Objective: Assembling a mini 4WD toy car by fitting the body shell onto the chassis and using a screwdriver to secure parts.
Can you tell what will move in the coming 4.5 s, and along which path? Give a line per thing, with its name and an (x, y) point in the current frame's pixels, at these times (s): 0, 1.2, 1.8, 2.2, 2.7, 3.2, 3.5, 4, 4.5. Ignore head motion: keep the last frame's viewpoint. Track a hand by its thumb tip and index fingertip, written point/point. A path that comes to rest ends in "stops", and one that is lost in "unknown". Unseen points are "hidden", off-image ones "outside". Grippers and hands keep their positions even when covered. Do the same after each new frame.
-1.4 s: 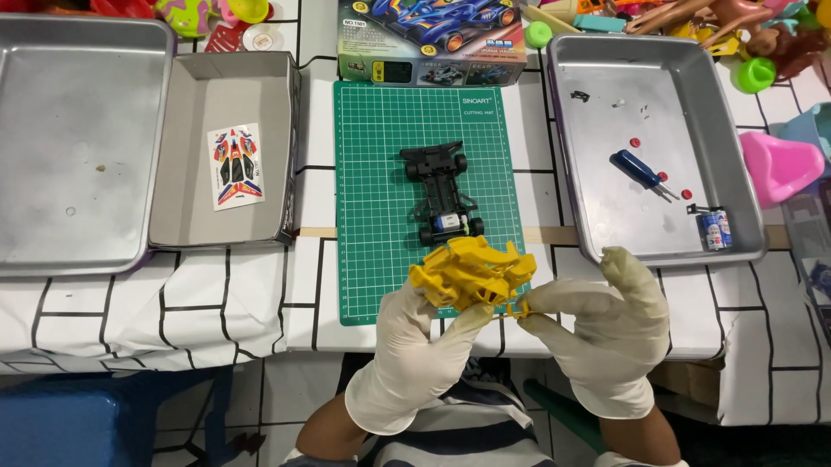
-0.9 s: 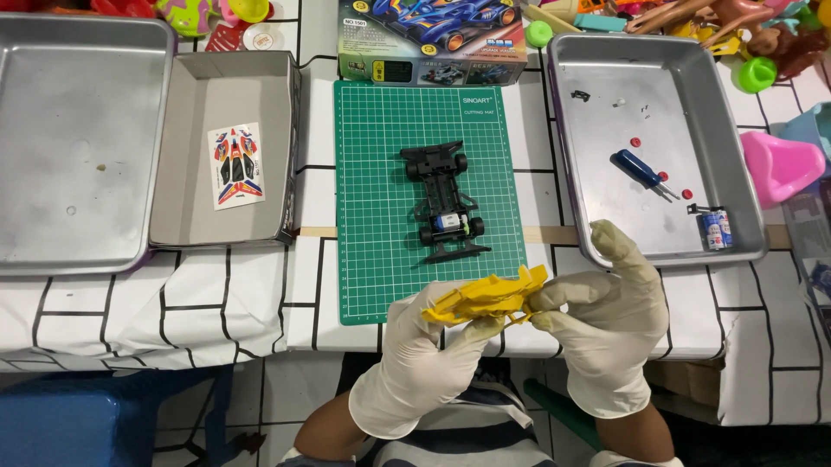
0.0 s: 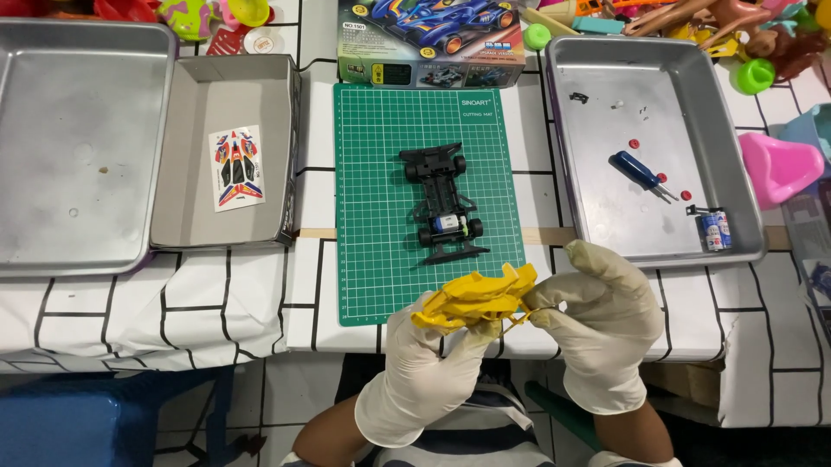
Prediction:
yellow car body shell: (476, 300) (488, 296) (460, 251) (477, 249) (529, 223) (502, 249) (481, 253) (468, 257) (464, 251)
black car chassis with motor: (441, 204) (441, 204) (441, 204) (441, 204) (447, 216) (468, 262) (451, 260) (439, 250) (440, 244)
left hand: (499, 322)/(479, 305) (492, 324)/(487, 278) (481, 309)/(474, 275) (489, 296)/(496, 296) (478, 296)/(427, 234) (474, 280)/(428, 205) (471, 279)/(428, 228) (403, 229)/(429, 206) (412, 241)/(434, 213)
right hand: (534, 307)/(580, 251) (510, 320)/(514, 286) (505, 307)/(506, 239) (486, 293)/(502, 242) (529, 258)/(561, 220) (504, 287)/(523, 241) (484, 295)/(503, 257) (475, 300)/(500, 261) (476, 292)/(495, 259)

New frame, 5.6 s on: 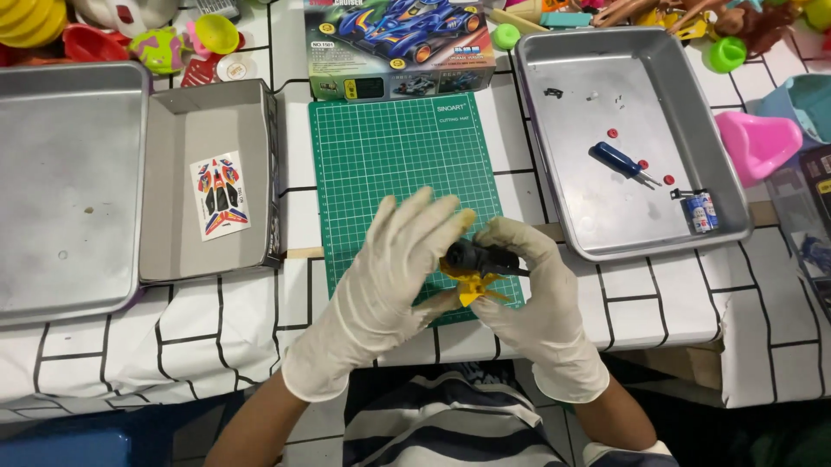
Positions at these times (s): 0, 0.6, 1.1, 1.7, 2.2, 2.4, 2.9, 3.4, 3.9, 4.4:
yellow car body shell: (473, 285) (491, 277) (458, 227) (447, 215) (442, 210) (440, 210) (445, 231) (432, 213) (435, 236) (433, 239)
black car chassis with motor: (476, 259) (493, 253) (458, 206) (444, 192) (441, 186) (440, 185) (449, 198) (435, 183) (429, 214) (424, 215)
small black body latch: (553, 92) (553, 92) (557, 85) (563, 76) hidden hidden hidden hidden hidden hidden
left hand: (470, 299)/(459, 211) (477, 326)/(487, 230) (449, 223)/(457, 198) (432, 211)/(428, 183) (440, 213)/(422, 172) (441, 213)/(423, 170) (446, 215)/(435, 178) (436, 209)/(413, 160) (439, 229)/(420, 181) (439, 228)/(422, 191)
right hand: (460, 284)/(498, 227) (491, 290)/(506, 234) (559, 121)/(549, 94) (565, 89)/(564, 73) (475, 191)/(468, 188) (463, 189)/(455, 184) (456, 203)/(457, 198) (456, 206)/(455, 184) (449, 219)/(425, 198) (442, 215)/(430, 205)

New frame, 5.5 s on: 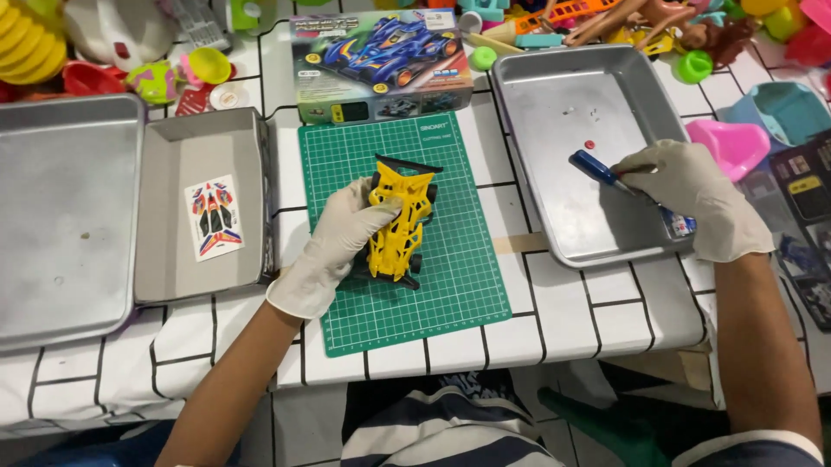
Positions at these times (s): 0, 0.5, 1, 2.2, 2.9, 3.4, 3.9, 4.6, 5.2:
yellow car body shell: (397, 222) (395, 277) (395, 281) (395, 282) (395, 269) (381, 239) (380, 232) stops
black car chassis with motor: (401, 226) (393, 282) (392, 286) (392, 285) (394, 272) (381, 242) (380, 237) stops
small red roller: hidden (503, 225) (456, 251) (450, 252) (448, 224) (397, 171) (381, 165) (373, 167) (363, 165)
small red roller: (640, 189) (640, 189) (640, 189) (640, 189) (640, 189) (616, 187) (590, 186) (465, 253) (436, 260)
left hand: (403, 202)/(391, 187) (419, 272)/(411, 244) (417, 277)/(407, 245) (417, 274)/(409, 245) (414, 261)/(400, 237) (377, 225)/(369, 210) (373, 217)/(366, 203) (385, 218)/(366, 205) (380, 211)/(360, 201)
right hand: (628, 180)/(617, 170) (503, 239)/(503, 204) (460, 260)/(451, 243) (456, 259)/(446, 241) (538, 219)/(547, 221) (650, 187)/(646, 181) (592, 179)/(599, 156) (474, 257)/(458, 230) (442, 266)/(434, 244)

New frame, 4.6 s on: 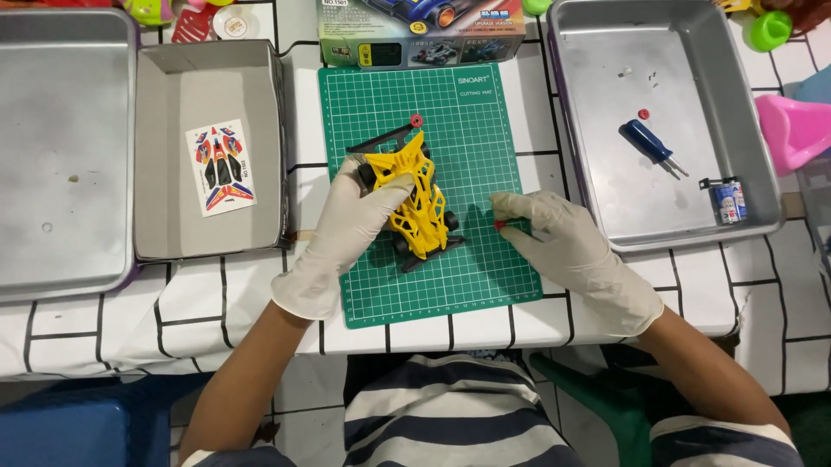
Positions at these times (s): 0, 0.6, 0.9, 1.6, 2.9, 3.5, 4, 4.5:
yellow car body shell: (412, 196) (409, 193) (409, 195) (402, 186) (428, 177) (462, 149) stops
black car chassis with motor: (410, 201) (406, 198) (407, 199) (402, 192) (429, 182) (462, 155) stops
small red roller: (415, 119) (404, 116) (404, 118) (393, 110) (436, 103) (468, 74) (456, 77) (455, 78)
small red roller: (500, 224) (468, 230) (468, 233) (468, 221) (496, 220) (525, 194) (521, 188) (518, 182)
small red roller: (643, 113) (643, 113) (643, 113) (643, 113) hidden (636, 133) (476, 209) (470, 215)
left hand: (417, 180)/(394, 163) (413, 171)/(388, 158) (416, 175)/(390, 158) (398, 169)/(380, 154) (420, 154)/(427, 147) (460, 125)/(448, 115) (473, 120)/(441, 117) (464, 123)/(436, 118)
right hand: (507, 228)/(494, 197) (473, 236)/(467, 212) (470, 234)/(464, 212) (481, 234)/(489, 206) (738, 80)/(760, 23) (644, 145)/(648, 91) (485, 212)/(474, 184) (468, 222)/(464, 196)

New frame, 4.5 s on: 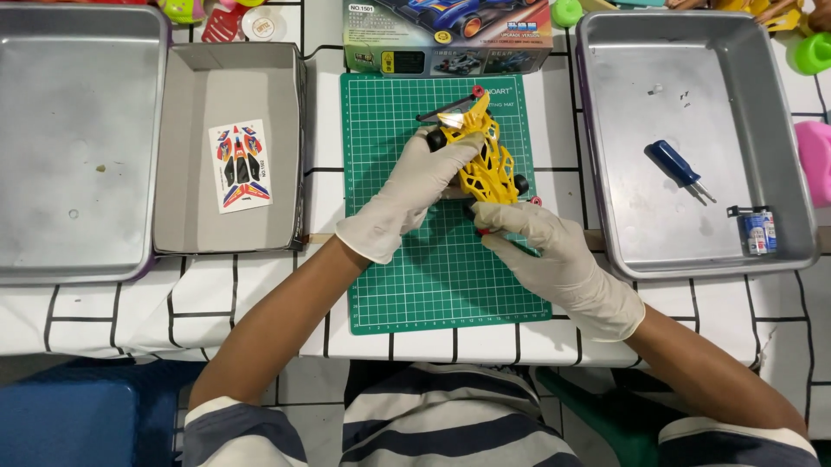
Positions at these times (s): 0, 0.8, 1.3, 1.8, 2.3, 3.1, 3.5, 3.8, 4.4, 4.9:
yellow car body shell: (479, 157) (480, 157) (482, 156) (488, 192) (471, 205) (478, 218) (479, 222) (479, 220) (482, 209) (483, 212)
black car chassis with motor: (476, 163) (475, 163) (479, 162) (484, 196) (466, 205) (473, 217) (475, 219) (475, 217) (478, 208) (478, 211)
small red roller: (478, 91) (474, 93) (476, 91) (525, 123) hidden hidden hidden hidden hidden hidden
small red roller: (535, 201) (534, 202) (538, 199) (517, 258) (478, 276) (484, 285) (487, 286) (488, 286) (501, 272) (501, 277)
small red roller: (483, 231) (481, 235) (480, 231) (447, 257) (410, 254) (417, 265) (421, 268) (420, 268) (435, 267) (433, 271)
left hand: (483, 138)/(455, 129) (485, 135)/(456, 132) (487, 133)/(460, 132) (499, 168)/(497, 149) (488, 181)/(492, 157) (497, 198)/(498, 164) (496, 205)/(492, 178) (498, 202)/(496, 176) (495, 191)/(485, 170) (503, 193)/(494, 169)
right hand: (480, 237)/(478, 212) (478, 240)/(476, 217) (492, 249)/(505, 227) (614, 149)/(620, 123) (525, 159)/(505, 112) (499, 165)/(483, 135) (496, 161)/(483, 136) (501, 159)/(490, 128) (504, 142)/(473, 107) (506, 135)/(478, 106)

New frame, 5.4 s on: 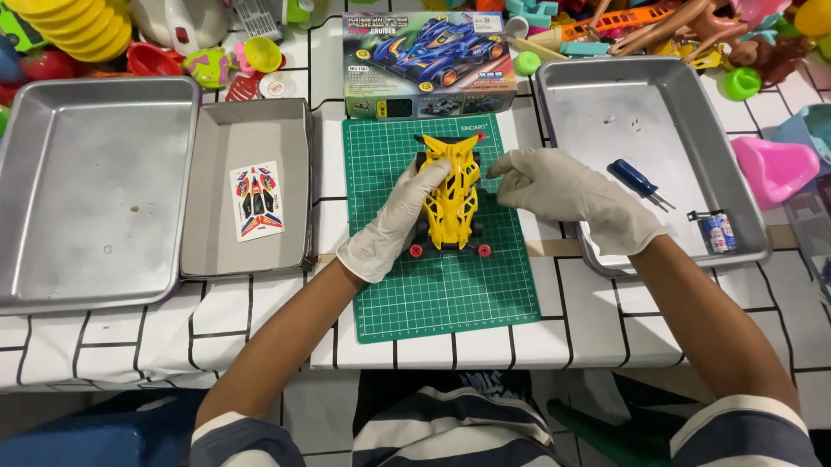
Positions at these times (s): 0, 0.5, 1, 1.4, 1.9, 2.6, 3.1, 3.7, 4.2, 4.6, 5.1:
yellow car body shell: (449, 192) (444, 194) (444, 181) (514, 127) (644, 185) (620, 191) stops
black battery retainer bar: (705, 214) (705, 214) (705, 214) (705, 214) (705, 214) (702, 176) (455, 178) (444, 184) (438, 190) (440, 192) (436, 197)
left hand: (446, 162)/(445, 150) (410, 141)/(455, 148) (420, 145)/(455, 152) (411, 147)/(458, 151) (410, 150)/(411, 153) (411, 148)/(451, 152) (412, 153)/(442, 159) (420, 147)/(455, 156) (429, 144)/(456, 155) (437, 136)/(453, 152) (416, 150)/(453, 154)
right hand: (506, 200)/(492, 177) (455, 178)/(451, 143) (446, 163)/(450, 122) (536, 115)/(554, 76) (650, 158)/(655, 152) (719, 180)/(699, 179) (472, 178)/(455, 157) (469, 181)/(448, 186) (465, 184)/(449, 182) (463, 198)/(449, 185) (457, 205)/(442, 187)

